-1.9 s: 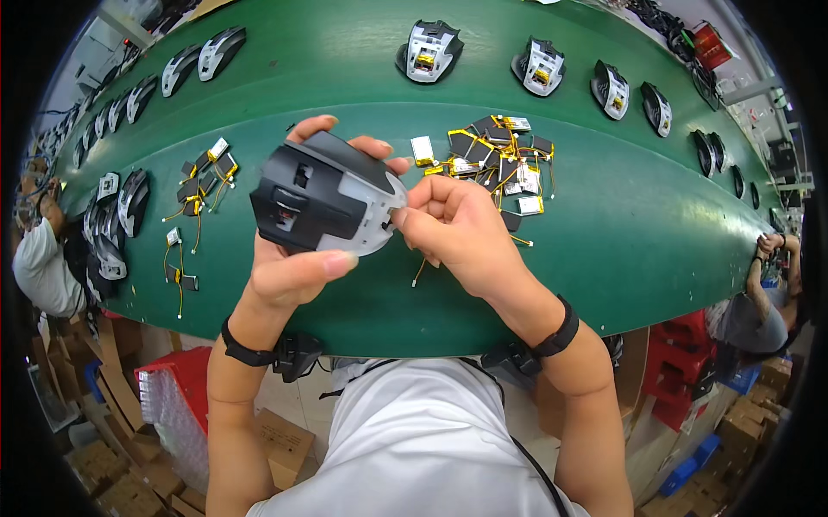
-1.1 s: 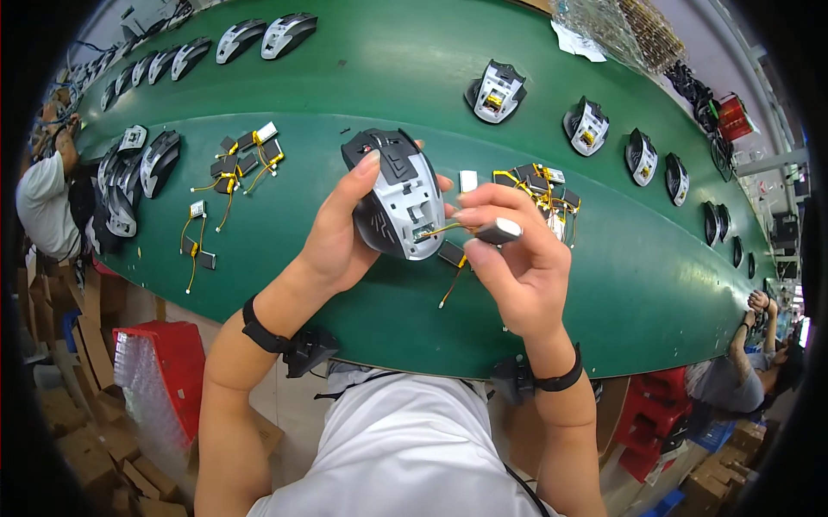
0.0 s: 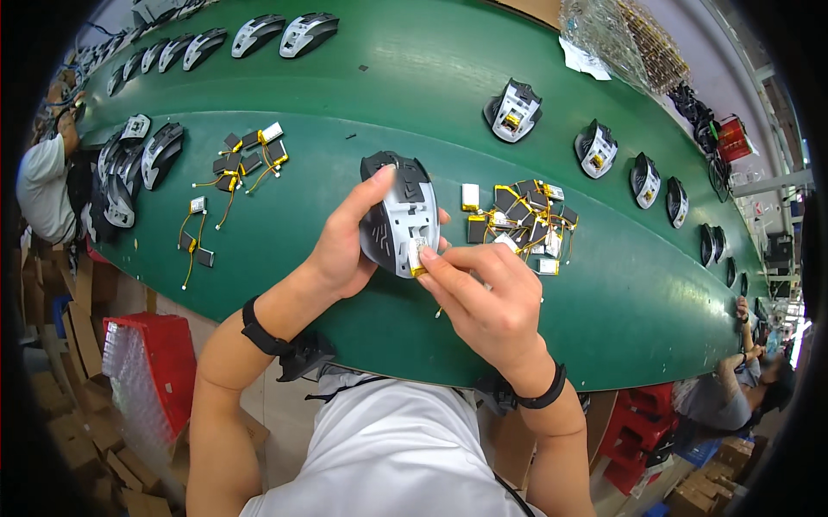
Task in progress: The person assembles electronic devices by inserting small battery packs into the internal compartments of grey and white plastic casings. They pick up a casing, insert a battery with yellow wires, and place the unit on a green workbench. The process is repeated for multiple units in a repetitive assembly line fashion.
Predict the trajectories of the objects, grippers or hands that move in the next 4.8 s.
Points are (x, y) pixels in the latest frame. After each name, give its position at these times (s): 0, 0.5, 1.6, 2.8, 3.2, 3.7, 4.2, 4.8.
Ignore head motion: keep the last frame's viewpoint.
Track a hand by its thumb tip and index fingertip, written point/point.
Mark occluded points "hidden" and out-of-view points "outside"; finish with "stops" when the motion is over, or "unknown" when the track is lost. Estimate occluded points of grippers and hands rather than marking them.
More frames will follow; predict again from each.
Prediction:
grey and white mouse casing: (400, 215) (397, 217) (367, 196) (432, 83) stops
grey and white mouse casing: (308, 35) (308, 35) (308, 35) (308, 35) (337, 29) (351, 12) (442, 231) (402, 198)
small battery with yellow wires: (415, 256) (413, 252) (391, 214) (433, 94) stops
left hand: (380, 170)/(433, 181) (382, 173)/(434, 181) (339, 156)/(398, 158) (391, 36)/(374, 13) (339, 54)/(306, 28) (364, 25)/(327, 10) (407, 214)/(434, 170) (385, 170)/(416, 167)
right hand: (430, 276)/(434, 256) (437, 278)/(439, 267) (425, 271)/(404, 230) (494, 219)/(497, 211) (490, 212)/(493, 206) (501, 214)/(490, 209) (463, 230)/(455, 236) (467, 218)/(471, 215)

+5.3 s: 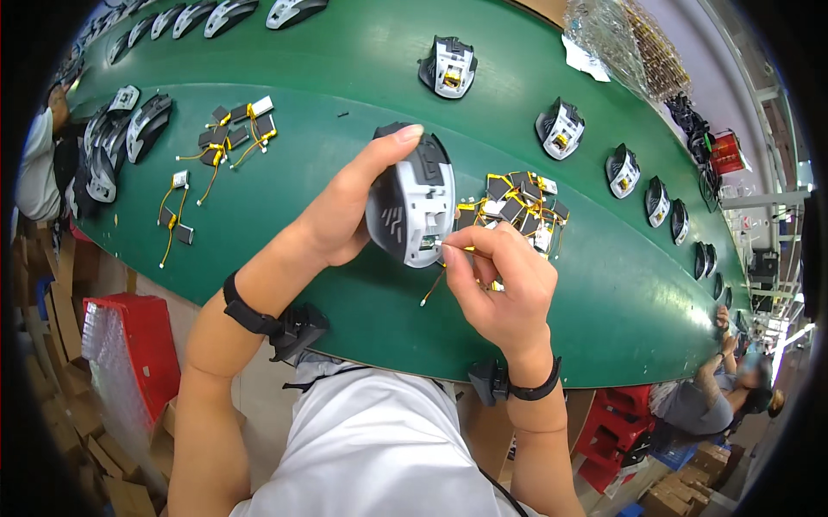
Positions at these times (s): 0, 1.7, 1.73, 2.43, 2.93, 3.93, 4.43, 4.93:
grey and white mouse casing: (411, 196) (402, 197) (401, 195) (373, 150) (378, 177) (377, 153) (381, 168) (379, 167)
small battery with yellow wires: hidden hidden hidden (462, 261) (470, 236) (483, 188) (428, 201) (398, 213)
left hand: (407, 134)/(446, 172) (418, 136)/(434, 181) (416, 136)/(433, 180) (337, 113)/(406, 115) (363, 208)/(391, 114) (344, 109)/(406, 133) (364, 121)/(415, 153) (371, 121)/(409, 157)
right hand: (451, 250)/(460, 242) (433, 250)/(437, 242) (432, 250)/(436, 242) (424, 245)/(438, 207) (421, 246)/(411, 221) (466, 200)/(485, 165) (425, 220)/(440, 194) (409, 236)/(407, 213)

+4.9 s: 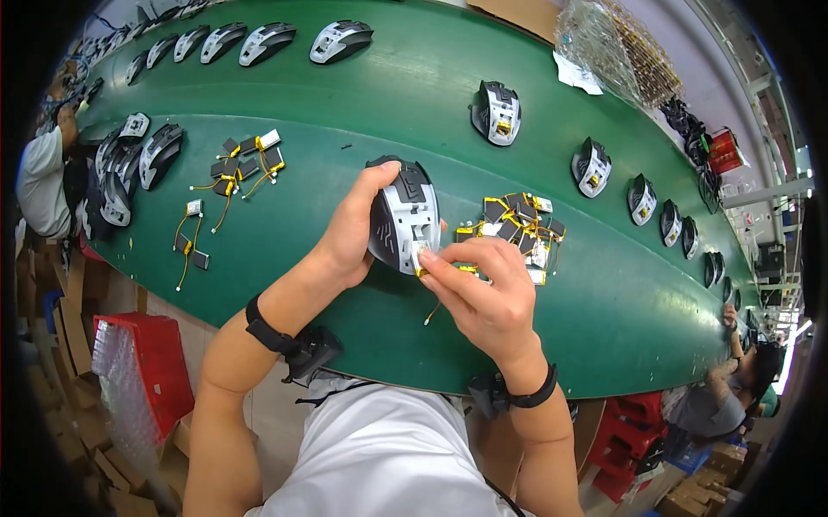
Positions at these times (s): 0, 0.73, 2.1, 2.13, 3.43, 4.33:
grey and white mouse casing: (404, 216) (410, 230) (381, 200) (381, 199) (418, 86) (418, 93)
grey and white mouse casing: (340, 41) (340, 41) (340, 41) (340, 41) (340, 41) (345, 140)
small battery with yellow wires: (422, 257) (425, 264) (400, 217) (400, 218) (411, 93) (409, 95)
left hand: (390, 162)/(428, 197) (406, 186)/(430, 213) (354, 155)/(397, 175) (354, 154)/(398, 175) (421, 68)/(398, 58) (336, 122)/(360, 113)
right hand: (432, 278)/(432, 259) (430, 268)/(445, 262) (406, 261)/(405, 235) (408, 260)/(406, 235) (403, 288)/(400, 285) (402, 227)/(396, 226)

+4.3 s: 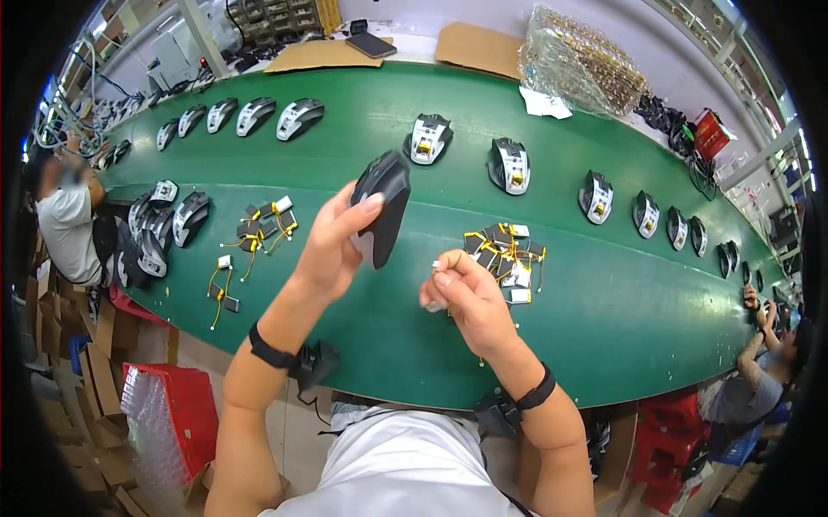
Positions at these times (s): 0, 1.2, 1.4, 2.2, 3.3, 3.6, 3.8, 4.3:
grey and white mouse casing: (380, 207) (395, 263) (397, 265) (385, 261) (376, 257) (378, 251) (361, 237) (384, 254)
small battery with yellow wires: (436, 304) hidden hidden hidden hidden (418, 313) (443, 284) (417, 286)
left hand: (370, 190)/(387, 179) (370, 220)/(412, 238) (380, 221)/(413, 243) (367, 220)/(402, 240) (350, 259)/(395, 207) (335, 231)/(392, 204) (322, 211)/(378, 196) (350, 216)/(406, 217)
right hand: (436, 277)/(431, 276) (428, 300)/(425, 294) (430, 302)/(430, 299) (414, 308)/(405, 299) (407, 302)/(396, 292) (406, 301)/(396, 279) (418, 298)/(425, 253) (407, 292)/(414, 271)

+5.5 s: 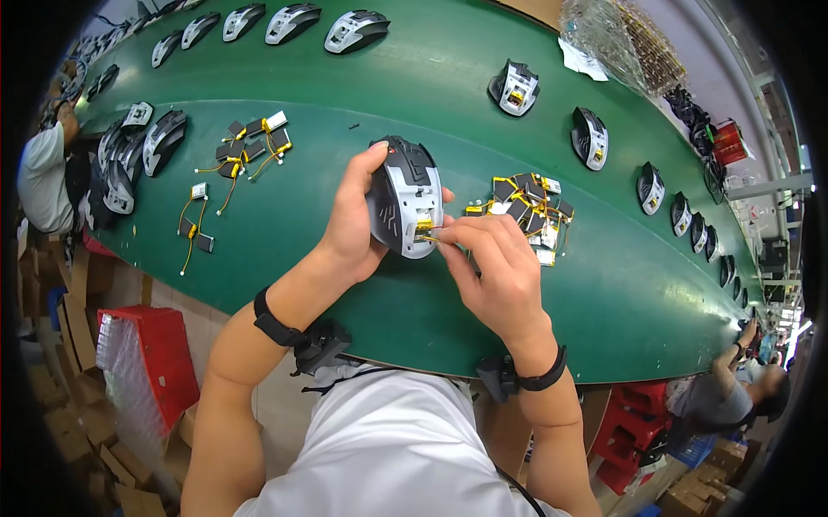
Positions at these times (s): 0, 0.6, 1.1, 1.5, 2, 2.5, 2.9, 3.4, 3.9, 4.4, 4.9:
grey and white mouse casing: (405, 196) (392, 190) (373, 184) (362, 179) (362, 179) (370, 186) (432, 97) (445, 83) stops
grey and white mouse casing: (356, 31) (356, 31) (356, 31) (356, 31) (356, 31) (356, 31) (356, 31) (356, 31) (372, 46) (386, 51) (340, 128)
small battery with yellow wires: (423, 229) (416, 219) (394, 201) (381, 198) (384, 195) (389, 215) (440, 122) (447, 93) stops
small battery with yellow wires: hidden hidden hidden hidden hidden hidden hidden hidden hidden (479, 205) (425, 234)
left hand: (378, 141)/(430, 170) (353, 143)/(418, 150) (336, 139)/(399, 148) (327, 135)/(391, 144) (324, 139)/(388, 146) (334, 131)/(403, 145) (440, 65)/(444, 84) (416, 45)/(398, 17) (369, 61)/(351, 26) (392, 38)/(370, 41) (348, 114)/(377, 112)
right hand: (445, 244)/(450, 235) (421, 239)/(428, 232) (416, 255)/(400, 216) (411, 273)/(391, 222) (414, 264)/(391, 216) (417, 247)/(404, 225) (517, 205)/(517, 193) (442, 210)/(445, 192) (515, 222)/(527, 229) (494, 188)/(498, 184) (425, 205)/(419, 199)

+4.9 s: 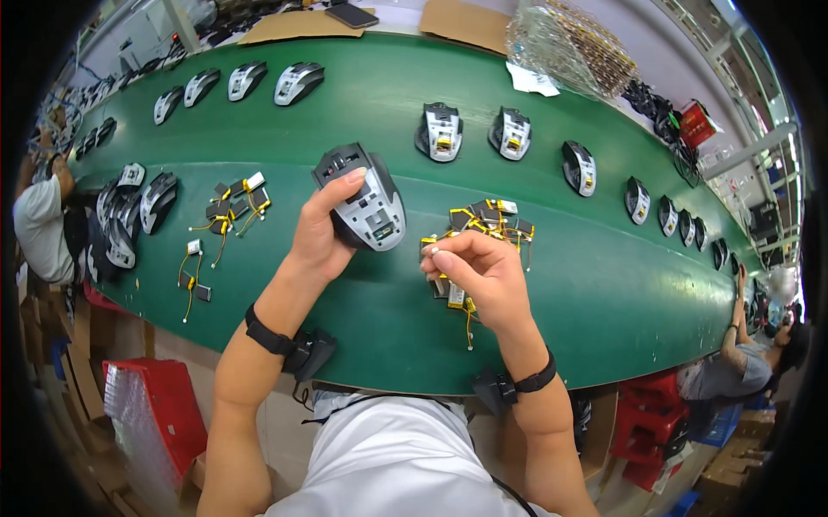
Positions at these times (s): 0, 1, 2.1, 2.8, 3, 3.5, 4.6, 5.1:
grey and white mouse casing: (362, 198) (368, 219) (357, 218) (347, 211) (332, 196) (334, 207) (355, 205) (343, 207)
small battery with yellow wires: (440, 284) hidden hidden hidden hidden (376, 288) (431, 227) (377, 250)
left hand: (352, 174)/(378, 170) (370, 183)/(410, 184) (360, 186)/(402, 195) (343, 193)/(384, 191) (326, 179)/(372, 171) (308, 225)/(359, 155) (337, 180)/(395, 183) (334, 182)/(389, 189)
right hand: (438, 257)/(430, 251) (418, 272)/(420, 263) (400, 270)/(401, 262) (391, 281)/(383, 271) (386, 273)/(383, 260) (373, 266)/(363, 256) (438, 221)/(428, 206) (380, 257)/(384, 238)

